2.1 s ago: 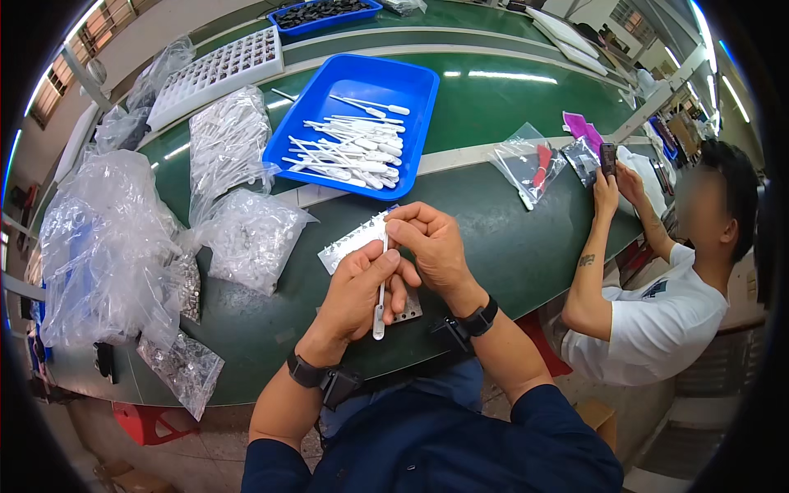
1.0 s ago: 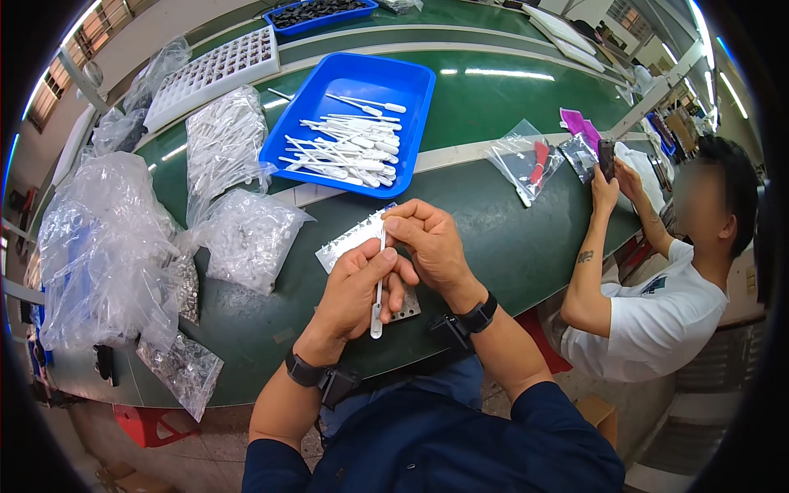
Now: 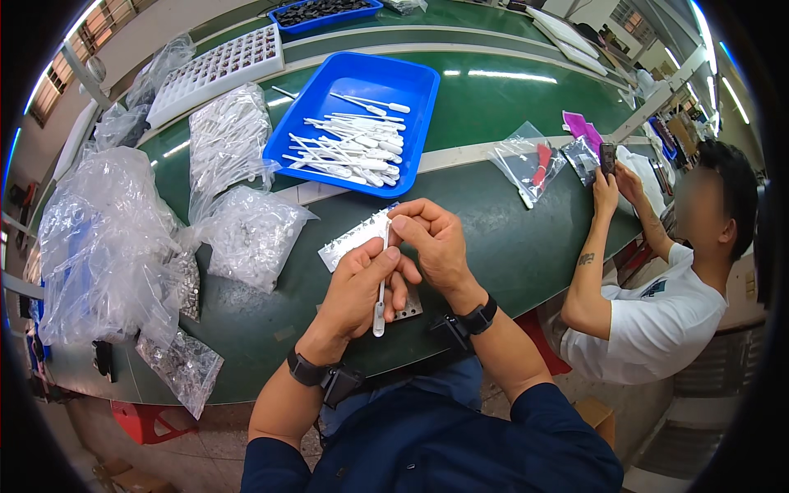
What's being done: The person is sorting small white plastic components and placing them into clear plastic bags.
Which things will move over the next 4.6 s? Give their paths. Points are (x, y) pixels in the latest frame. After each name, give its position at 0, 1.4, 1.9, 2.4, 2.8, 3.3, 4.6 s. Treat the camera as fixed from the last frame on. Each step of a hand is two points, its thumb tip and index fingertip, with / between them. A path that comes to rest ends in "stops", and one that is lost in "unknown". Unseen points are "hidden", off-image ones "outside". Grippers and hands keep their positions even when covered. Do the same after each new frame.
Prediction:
white plastic stick with paddle end: (381, 288) (379, 260) (532, 220) (548, 219) (557, 226) (540, 213) hidden
left hand: (393, 243)/(404, 254) (361, 221)/(376, 222) (361, 223)/(369, 220) (368, 230)/(367, 226) (364, 233)/(366, 234) (371, 241)/(369, 239) (319, 210)/(325, 218)
right hand: (398, 220)/(391, 216) (396, 296)/(406, 283) (522, 238)/(527, 241) (538, 236)/(546, 241) (450, 225)/(457, 216) (536, 236)/(544, 245) (415, 190)/(419, 191)

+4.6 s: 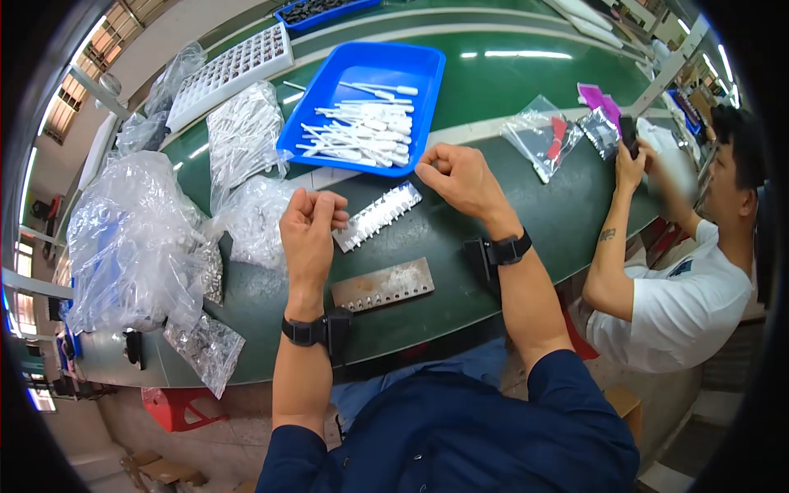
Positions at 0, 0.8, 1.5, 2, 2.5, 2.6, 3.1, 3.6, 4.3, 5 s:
white plastic stick with paddle end: hidden hidden hidden hidden (253, 171) (253, 176) (343, 185) (277, 187) (295, 188) (316, 210)
left hand: (328, 190)/(335, 197) (246, 238)/(245, 236) (252, 166)/(250, 167) (267, 167)/(261, 168) (239, 196)/(243, 197) (249, 196)/(254, 198) (332, 204)/(332, 205) (306, 194)/(319, 186) (314, 200)/(327, 196) (337, 208)/(346, 201)
right hand: (423, 164)/(428, 166) (385, 205)/(385, 198) (379, 213)/(379, 206) (388, 204)/(388, 199) (384, 200)/(384, 193) (382, 201)/(382, 190) (377, 196)/(378, 194) (365, 208)/(363, 202) (381, 212)/(377, 203) (373, 204)/(370, 196)

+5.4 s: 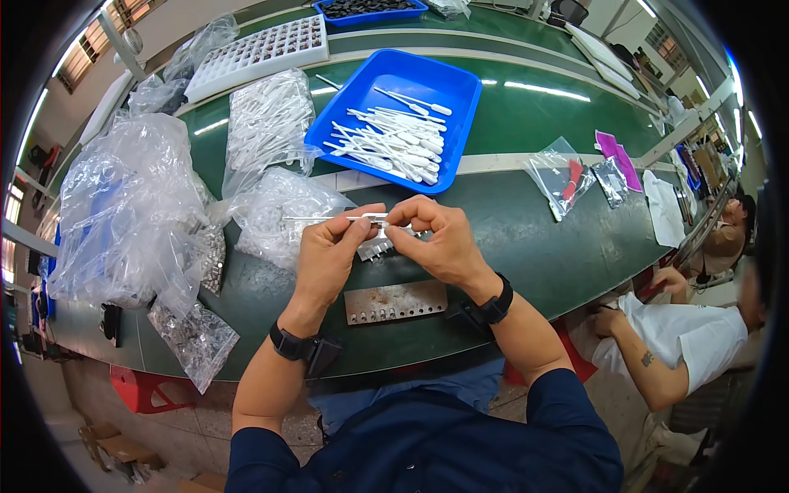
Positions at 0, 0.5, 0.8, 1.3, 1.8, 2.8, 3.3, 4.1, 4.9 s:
left hand: (366, 219)/(378, 210) (373, 230)/(379, 214) (376, 233)/(380, 214) (376, 234)/(382, 217) (372, 231)/(380, 218) (374, 230)/(381, 215) (374, 229)/(380, 217) (373, 228)/(379, 216) (363, 220)/(379, 219)

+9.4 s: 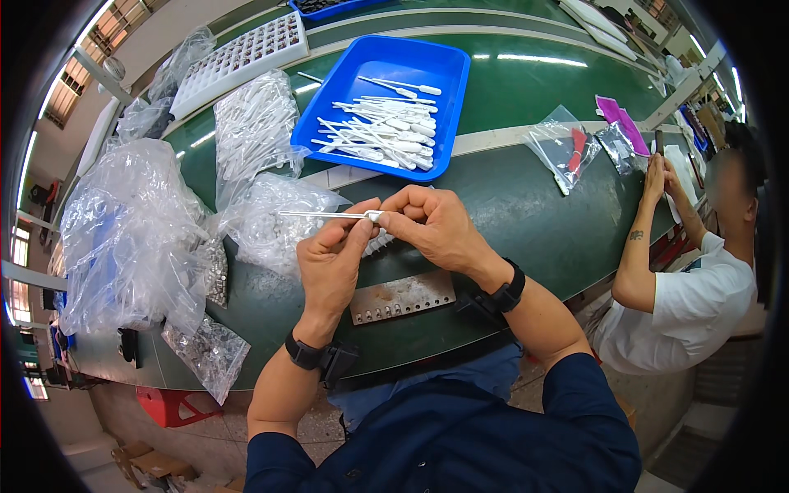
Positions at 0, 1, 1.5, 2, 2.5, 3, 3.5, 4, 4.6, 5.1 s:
white plastic stick with paddle end: (332, 214) (334, 218) (336, 218) (367, 185) hidden hidden hidden hidden hidden hidden
rusty metal plate with holes: (402, 297) (402, 297) (402, 297) (402, 297) (402, 297) (402, 297) (398, 300) (510, 179) stops
clear bag of small white caps: (277, 219) (277, 219) (277, 219) (277, 219) (277, 219) (277, 219) (277, 219) (277, 219) (277, 219) (286, 237)
left hand: (366, 224)/(373, 211) (370, 224)/(379, 221) (370, 226)/(377, 219) (374, 219)/(387, 217) (263, 212)/(264, 218) (294, 244)/(281, 240) (267, 238)/(264, 234) (261, 235)/(261, 234) (275, 231)/(278, 230) (343, 269)/(346, 264)
right hand: (385, 217)/(386, 221) (387, 216)/(389, 219) (383, 220)/(388, 223) (405, 195)/(408, 200) (416, 156)/(419, 145) (389, 255)/(375, 221) (414, 319)/(386, 280) (508, 198)/(522, 157) (394, 240)/(369, 206) (287, 188)/(280, 186)

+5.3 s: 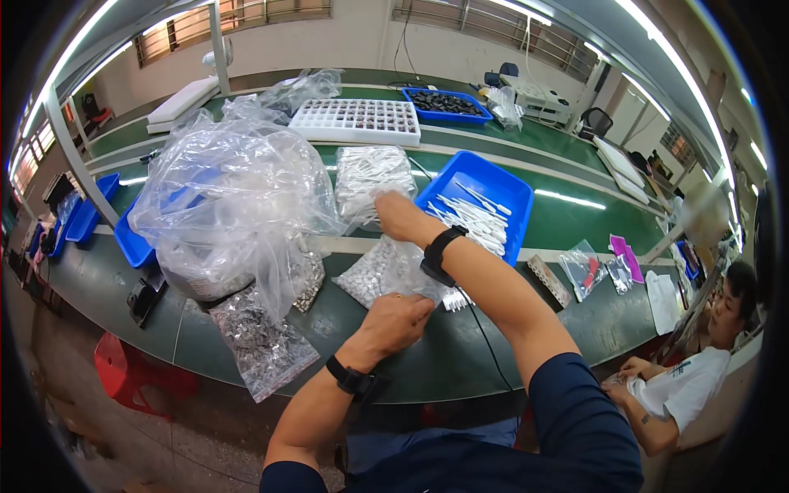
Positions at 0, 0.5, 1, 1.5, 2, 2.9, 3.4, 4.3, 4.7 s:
bunch of white plastic sticks: hidden hidden hidden hidden hidden (362, 214) (456, 153) (443, 324) (443, 322)
left hand: (424, 313)/(429, 309) (432, 319)/(433, 313) (415, 314)/(419, 310) (346, 216)/(330, 211) (365, 210)/(360, 203) (332, 185)/(323, 178) (353, 233)/(344, 226) (411, 334)/(402, 324) (425, 356)/(412, 334)
right hand: (381, 216)/(375, 200) (375, 210)/(366, 191) (377, 198)/(370, 191) (378, 205)/(373, 201) (368, 217)/(369, 212) (376, 218)/(365, 208) (447, 137)/(446, 142) (439, 339)/(443, 330) (435, 345)/(439, 327)

